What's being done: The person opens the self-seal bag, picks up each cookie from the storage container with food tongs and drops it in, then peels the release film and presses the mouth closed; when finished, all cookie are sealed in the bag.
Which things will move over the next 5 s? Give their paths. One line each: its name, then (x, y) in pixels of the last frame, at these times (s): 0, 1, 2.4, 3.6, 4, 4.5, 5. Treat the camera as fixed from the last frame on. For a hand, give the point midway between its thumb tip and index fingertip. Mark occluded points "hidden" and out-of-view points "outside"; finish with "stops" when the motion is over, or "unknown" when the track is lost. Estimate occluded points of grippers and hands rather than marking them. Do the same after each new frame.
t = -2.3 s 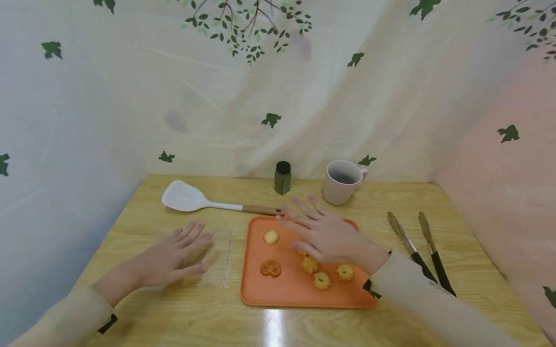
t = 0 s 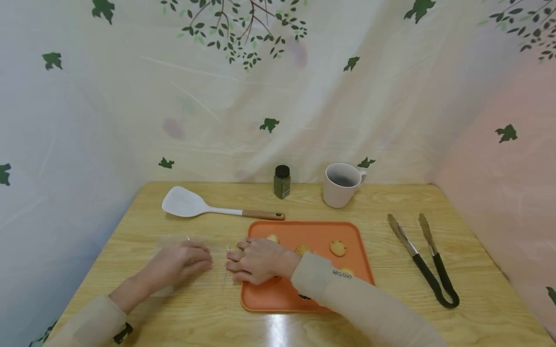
metal food tongs with black handles: (426, 256) (426, 256) (426, 256) (425, 256) (423, 255) (421, 254) (417, 246)
left hand: (212, 263) (196, 250) stops
right hand: (230, 273) (231, 272) (349, 228) (427, 269) (426, 268) (425, 271) (425, 257)

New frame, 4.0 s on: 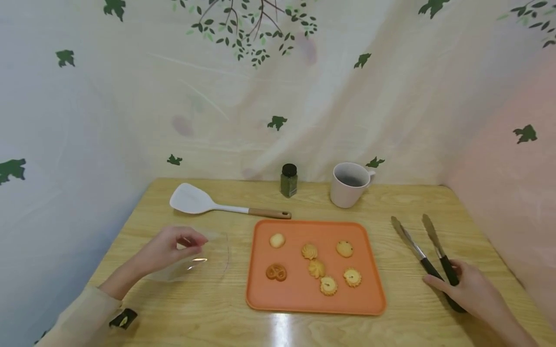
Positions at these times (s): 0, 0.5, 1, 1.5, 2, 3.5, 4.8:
metal food tongs with black handles: (434, 259) (432, 258) (428, 250) (408, 266) (402, 277) (390, 273) (281, 246)
pale ring-shaped butter cookie: (352, 278) (352, 278) (352, 278) (352, 278) (352, 278) (338, 268) (240, 256)
right hand: (436, 272) (435, 275) (435, 261) (422, 272) (418, 283) (403, 276) (296, 246)

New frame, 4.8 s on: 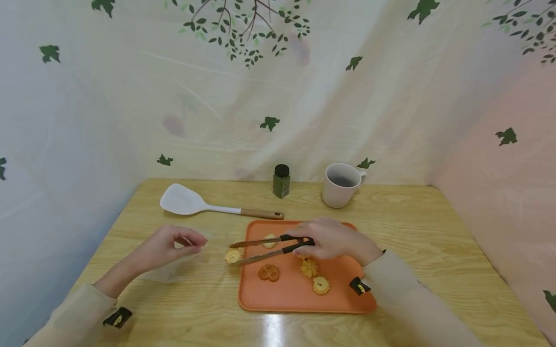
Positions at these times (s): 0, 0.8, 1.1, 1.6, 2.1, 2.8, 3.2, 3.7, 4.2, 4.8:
metal food tongs with black handles: (274, 247) (250, 248) (239, 251) (236, 247) (231, 248) (251, 245) (310, 236) (374, 251) (380, 254) (381, 257)
pale ring-shaped butter cookie: (233, 257) (212, 261) (202, 263) (203, 257) (196, 259) stops
right hand: (289, 246) (265, 247) (254, 249) (253, 250) (245, 250) (270, 247) (325, 237) (386, 255) (394, 260) (394, 260)

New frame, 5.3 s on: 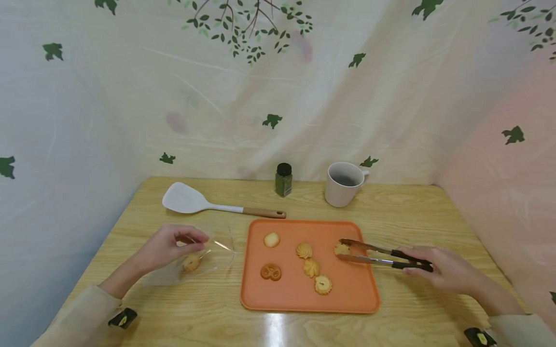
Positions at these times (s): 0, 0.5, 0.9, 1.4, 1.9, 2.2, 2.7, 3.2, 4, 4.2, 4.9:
metal food tongs with black handles: (387, 257) (388, 257) (362, 248) (293, 238) (260, 239) (249, 241) (238, 236) (241, 236) (273, 240) (296, 249) (369, 275)
golden round speckled cookie: (342, 250) (341, 249) (317, 243) (252, 245) (223, 247) (214, 250) (210, 240) (210, 241) (207, 244) stops
right hand: (400, 261) (400, 261) (376, 251) (309, 238) (275, 237) (264, 242) (252, 240) (255, 241) (287, 242) (312, 250) (383, 273)

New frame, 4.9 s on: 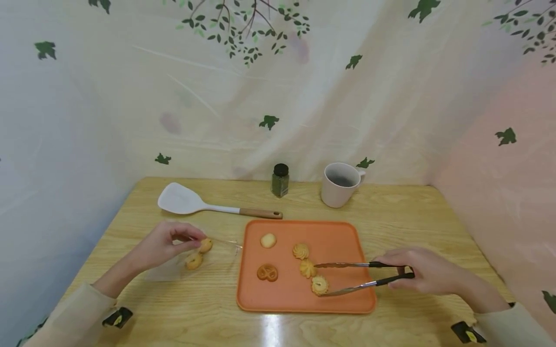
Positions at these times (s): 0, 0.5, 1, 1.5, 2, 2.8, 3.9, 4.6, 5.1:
metal food tongs with black handles: (366, 275) (367, 277) (368, 276) (369, 277) (370, 276) (362, 263) (264, 242) (248, 250) (246, 250)
pale ring-shaped butter cookie: (319, 285) (319, 285) (319, 279) (320, 279) (319, 278) (311, 263) (220, 248) (210, 259) (209, 260)
right hand: (379, 273) (382, 275) (382, 275) (382, 277) (383, 277) (376, 265) (279, 244) (263, 248) (261, 251)

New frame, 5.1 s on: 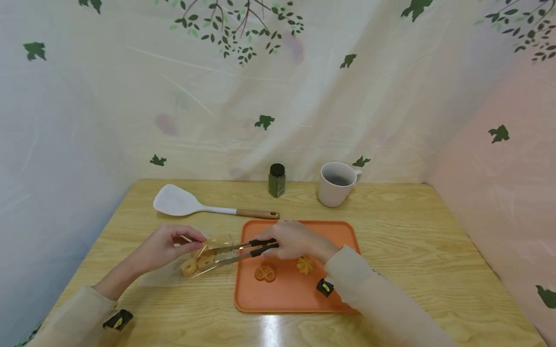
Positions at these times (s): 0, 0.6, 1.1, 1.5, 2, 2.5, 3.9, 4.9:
metal food tongs with black handles: (242, 251) (279, 242) (332, 259) (350, 268) (351, 265) (351, 265) (350, 265) (341, 264)
right hand: (257, 252) (295, 241) (346, 260) (364, 268) (366, 266) (364, 266) (364, 266) (355, 265)

